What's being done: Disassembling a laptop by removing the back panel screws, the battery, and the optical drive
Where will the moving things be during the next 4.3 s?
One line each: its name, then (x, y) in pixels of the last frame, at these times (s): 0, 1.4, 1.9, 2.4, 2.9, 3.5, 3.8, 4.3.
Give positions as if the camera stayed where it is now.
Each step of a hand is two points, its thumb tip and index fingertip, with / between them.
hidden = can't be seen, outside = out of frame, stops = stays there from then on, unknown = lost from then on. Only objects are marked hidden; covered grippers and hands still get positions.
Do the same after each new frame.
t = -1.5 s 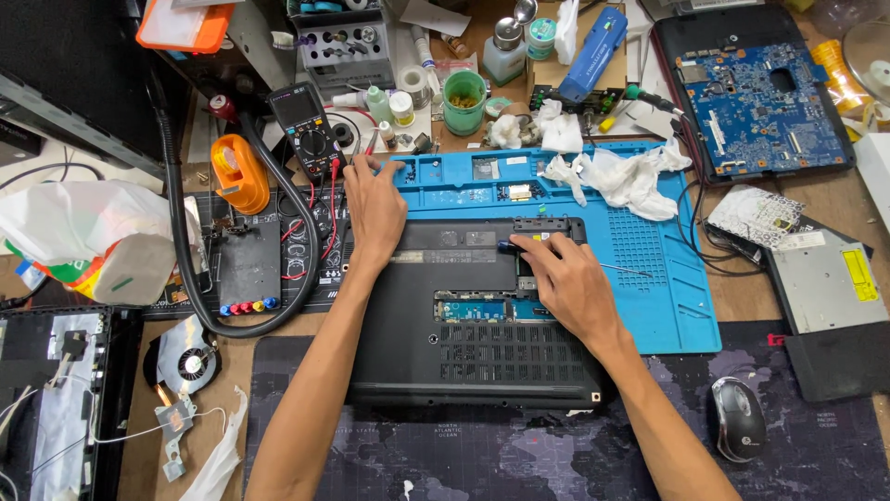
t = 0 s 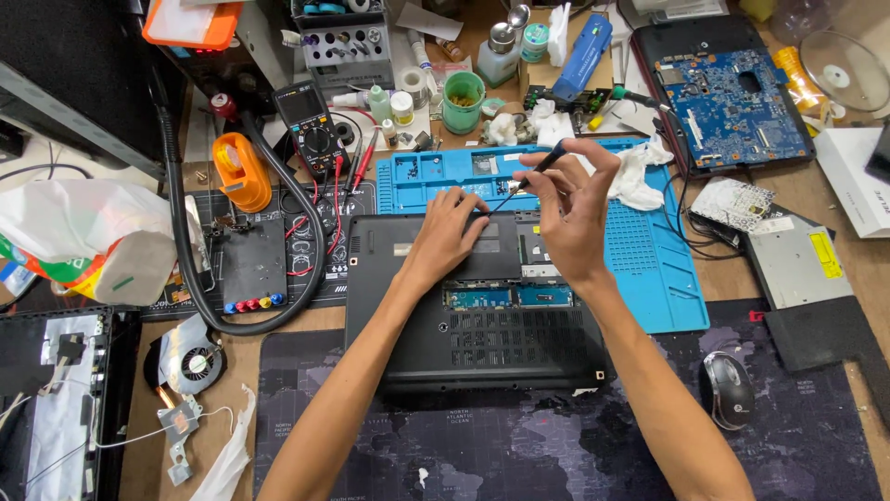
dark blue precision screwdriver: (530, 177) (498, 168) (494, 165) (496, 165) stops
right hand: (534, 172)/(567, 141) (497, 146)/(511, 136) (486, 139)/(503, 129) (492, 142)/(509, 132) (494, 145)/(509, 134) (494, 149)/(506, 135) (501, 146)/(511, 133) (495, 149)/(519, 129)

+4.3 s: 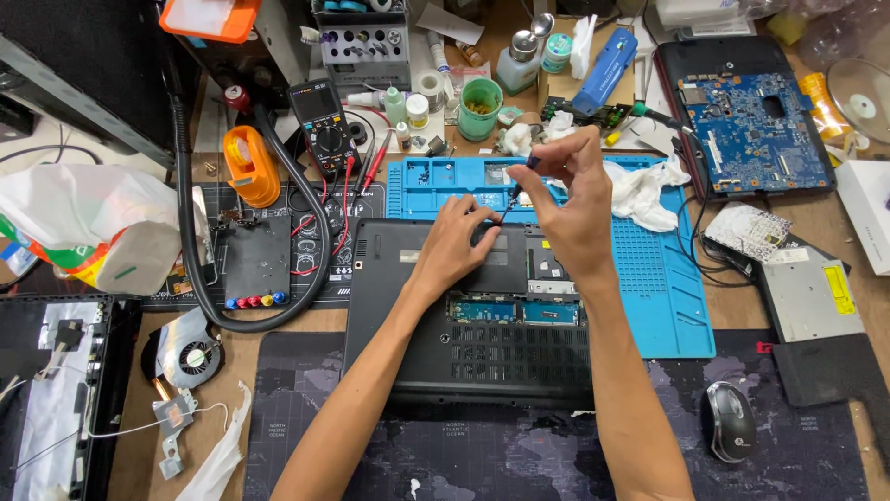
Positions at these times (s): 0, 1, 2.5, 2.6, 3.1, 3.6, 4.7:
dark blue precision screwdriver: (519, 186) (523, 179) (553, 166) (554, 166) (555, 164) (538, 166) (326, 189)
left hand: (496, 230)/(498, 225) (496, 234)/(499, 220) (400, 166)/(411, 158) (401, 165)/(406, 154) (428, 165)/(432, 164) (361, 186)/(373, 180) (344, 213)/(357, 212)
right hand: (514, 167)/(540, 149) (522, 165)/(542, 141) (560, 142)/(582, 121) (561, 141)/(582, 121) (560, 144)/(582, 120) (537, 156)/(557, 121) (323, 190)/(326, 159)

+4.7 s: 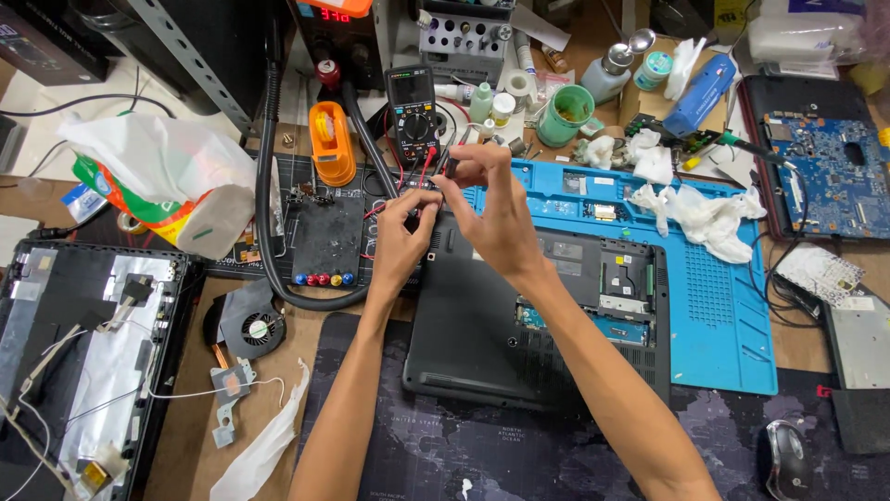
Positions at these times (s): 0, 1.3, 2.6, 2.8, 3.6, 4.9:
dark blue precision screwdriver: (445, 178) (441, 166) (516, 179) (517, 184) (447, 219) (640, 213)
right hand: (438, 179)/(455, 148) (433, 167)/(442, 142) (521, 161)/(535, 136) (517, 166)/(544, 143) (450, 215)/(459, 194) (645, 195)/(686, 180)

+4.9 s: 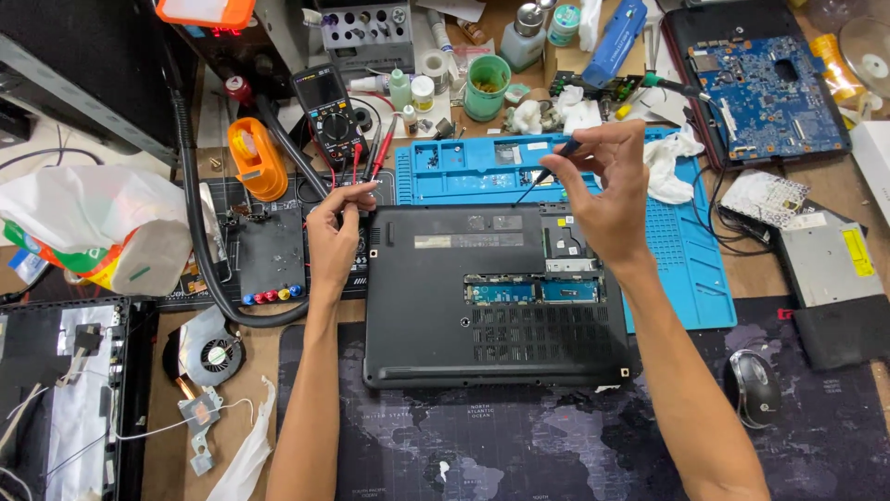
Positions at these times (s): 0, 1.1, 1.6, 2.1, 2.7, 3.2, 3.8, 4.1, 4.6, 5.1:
dark blue precision screwdriver: (545, 173) (696, 165) (707, 203) (697, 223) (683, 222) (655, 203) (380, 78) (326, 42) (302, 8) (304, 13)
left hand: (352, 206)/(377, 184) (363, 203)/(385, 186) (365, 205)/(386, 186) (365, 206)/(387, 187) (363, 204)/(387, 190) (354, 197)/(378, 188) (326, 184)/(345, 181) (331, 187)/(348, 178) (323, 180)/(342, 182) (323, 180)/(343, 182)
right hand: (547, 154)/(580, 131) (686, 149)/(722, 131) (691, 188)/(727, 167) (673, 214)/(716, 199) (676, 205)/(727, 193) (663, 179)/(708, 151) (400, 94)/(398, 75) (349, 54)/(342, 43) (312, 24)/(315, 7) (312, 22)/(314, 7)

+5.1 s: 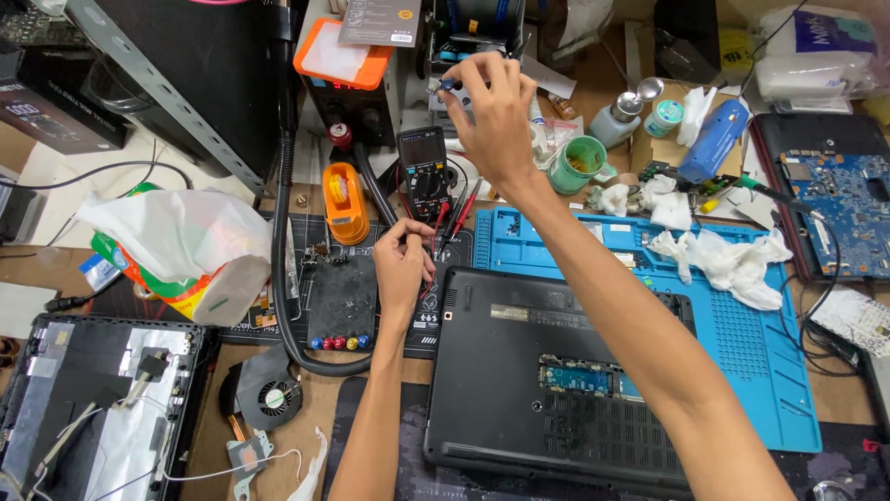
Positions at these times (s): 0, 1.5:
dark blue precision screwdriver: (444, 86) (474, 97)
right hand: (442, 92)/(449, 80) (582, 263)/(572, 258)

